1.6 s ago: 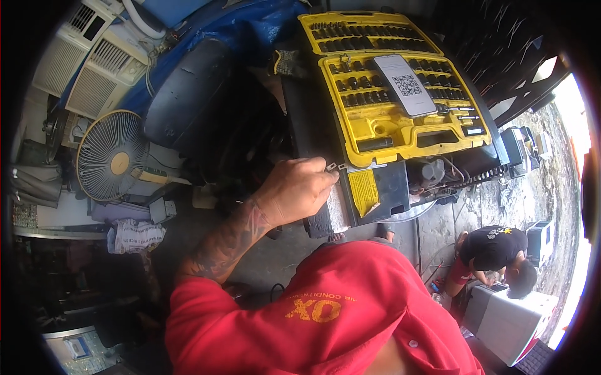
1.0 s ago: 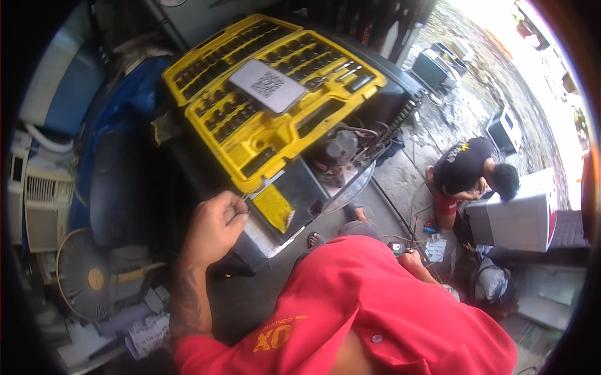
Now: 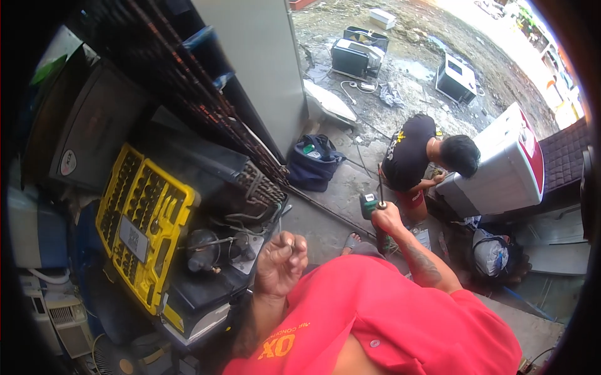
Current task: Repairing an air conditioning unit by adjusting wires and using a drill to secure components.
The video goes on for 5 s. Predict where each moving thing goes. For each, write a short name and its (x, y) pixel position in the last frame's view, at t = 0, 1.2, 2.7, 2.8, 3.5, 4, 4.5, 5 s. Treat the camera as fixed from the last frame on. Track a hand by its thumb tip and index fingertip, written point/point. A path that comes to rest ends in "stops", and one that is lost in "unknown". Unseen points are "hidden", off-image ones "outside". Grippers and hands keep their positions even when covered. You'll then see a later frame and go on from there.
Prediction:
green cordless drill: (372, 208) (369, 74) (400, 44) (396, 49) (388, 75) (383, 106) (388, 109) (386, 110)
left hand: (285, 248)/(288, 243) (355, 24)/(356, 28) (409, 21)/(410, 24) (407, 22)/(408, 25) (371, 80)/(374, 80) (380, 90)/(383, 91) (365, 91)/(365, 94) (365, 85)/(365, 87)
right hand: (375, 214)/(375, 215) (371, 72)/(365, 74) (405, 41)/(396, 42) (401, 45)/(391, 48) (392, 75)/(389, 77) (389, 107)/(389, 105) (395, 109)/(394, 106) (393, 111)/(391, 108)

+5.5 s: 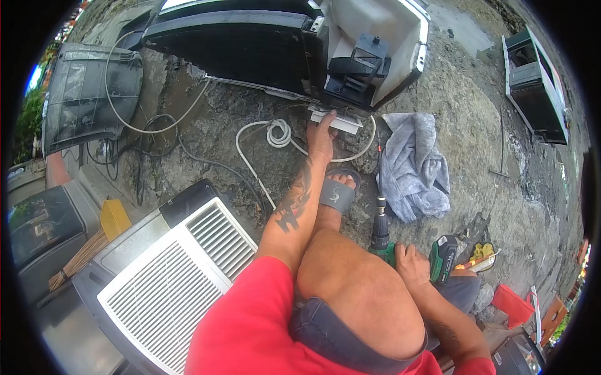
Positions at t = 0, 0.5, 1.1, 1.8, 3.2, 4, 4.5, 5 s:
green cordless drill: (383, 250) (378, 251) (375, 250) (371, 241) hidden (348, 225) (372, 228) (383, 226)
white control box: (335, 121) (335, 123) (342, 117) (342, 114) (342, 110) (345, 110) (343, 108) (347, 111)
left hand: (330, 114)/(326, 113) (324, 123)/(331, 123) (327, 113)/(326, 114) (325, 108)/(325, 110) (326, 104)/(324, 106) (332, 105)/(325, 107) (310, 93)/(313, 95) (314, 103)/(317, 103)
right hand: (403, 260)/(402, 246) (400, 259)/(399, 247) (396, 254)/(395, 243) (392, 245)/(392, 234) unknown

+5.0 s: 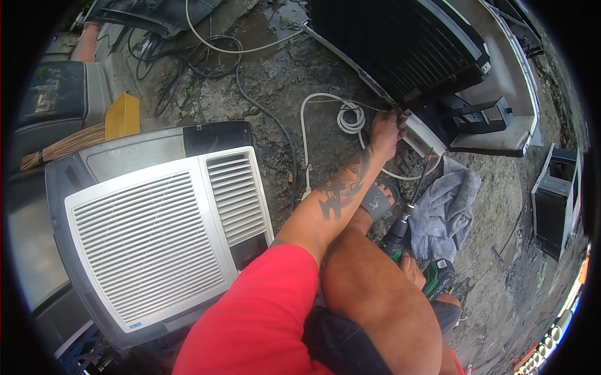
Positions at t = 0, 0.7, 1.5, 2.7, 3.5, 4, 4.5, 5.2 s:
green cordless drill: (396, 251) (390, 241) (399, 242) (384, 207) (338, 213) (344, 215) (344, 215) (344, 210)
left hand: (394, 110)/(396, 112) (401, 98)/(403, 101) (361, 108)/(366, 108) (407, 56)/(405, 60) (399, 114)/(399, 113) (404, 115)/(403, 110) (404, 116)/(402, 110) (406, 110)/(401, 109)
right hand: (397, 271)/(405, 252) (401, 260)/(407, 236) (421, 242)/(419, 225) (406, 217)/(408, 198) (344, 236)/(360, 213) (338, 235)/(358, 211) (338, 234)/(358, 211) (341, 227)/(358, 207)

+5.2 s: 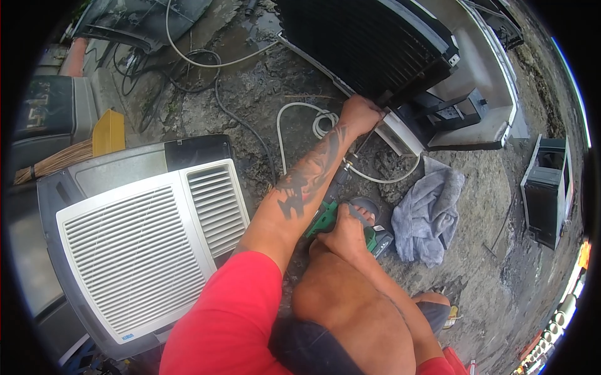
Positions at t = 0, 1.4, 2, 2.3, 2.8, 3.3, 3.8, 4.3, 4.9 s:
green cordless drill: (325, 217) (318, 214) (315, 217) (310, 224) (366, 240) (369, 257) (359, 255) (335, 241) (333, 234)
left hand: (384, 115)/(378, 114) (342, 195)/(323, 196) (335, 195)/(322, 201) (281, 175)/(290, 183) (285, 113)/(288, 112) (282, 109)/(287, 106) (292, 111)/(292, 100) (379, 137)/(379, 139) (383, 143)/(387, 142)
right hand: (323, 235)/(340, 214) (322, 229)/(341, 212) (322, 232)/(339, 211) (332, 231)/(333, 209) (392, 238)/(385, 221) (394, 252)/(389, 238) (381, 254)/(379, 241) (350, 257)/(357, 241) (343, 252)/(354, 236)

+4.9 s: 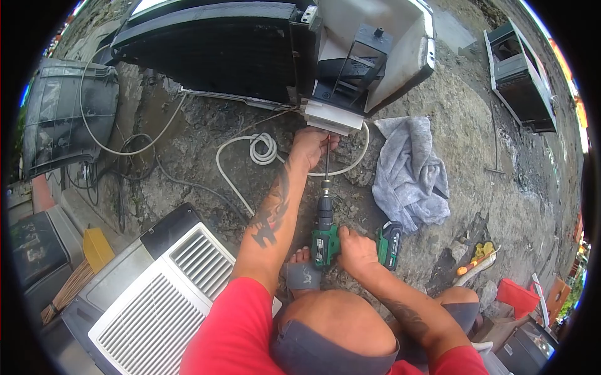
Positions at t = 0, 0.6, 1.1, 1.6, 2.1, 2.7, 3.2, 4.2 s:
green cordless drill: (325, 244) (310, 242) (311, 236) (312, 235) (311, 236) (312, 234) (310, 237) (404, 277)
grey cloth rag: (410, 172) (410, 172) (410, 172) (410, 172) (410, 172) (410, 172) (410, 172) (409, 193)
left hand: (328, 132)/(332, 128) (331, 132)/(334, 128) (334, 135)/(338, 131) (334, 134)/(337, 130) (334, 134)/(336, 130) (334, 135)/(337, 131) (332, 139)/(336, 133) (419, 150)/(415, 145)
right hand: (344, 255)/(346, 236) (323, 256)/(330, 234) (317, 254)/(326, 232) (320, 249)/(326, 231) (316, 252)/(326, 231) (316, 253)/(326, 231) (316, 255)/(327, 233) (420, 285)/(423, 270)

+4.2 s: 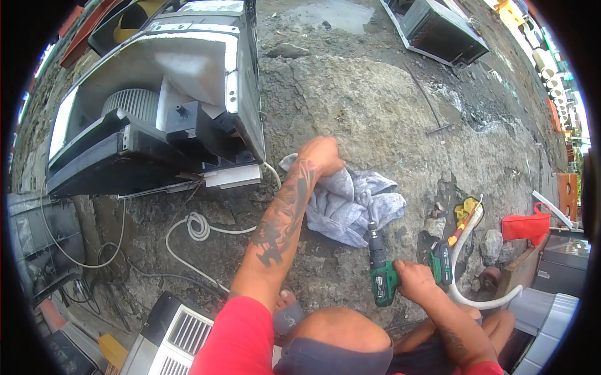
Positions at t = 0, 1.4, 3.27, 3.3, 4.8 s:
green cordless drill: (383, 279) (352, 289) (282, 287) (280, 286) (269, 284)
grey cloth rag: (347, 202) (336, 191) stops
left hand: (339, 155)/(334, 150) (285, 194)/(288, 189) (202, 182)/(203, 179) (202, 181)/(202, 177) (202, 177)/(200, 172)
right hand: (404, 279)/(400, 265) (377, 284)/(362, 267) (306, 285)/(287, 265) (304, 286)/(285, 265) (290, 285)/(273, 261)

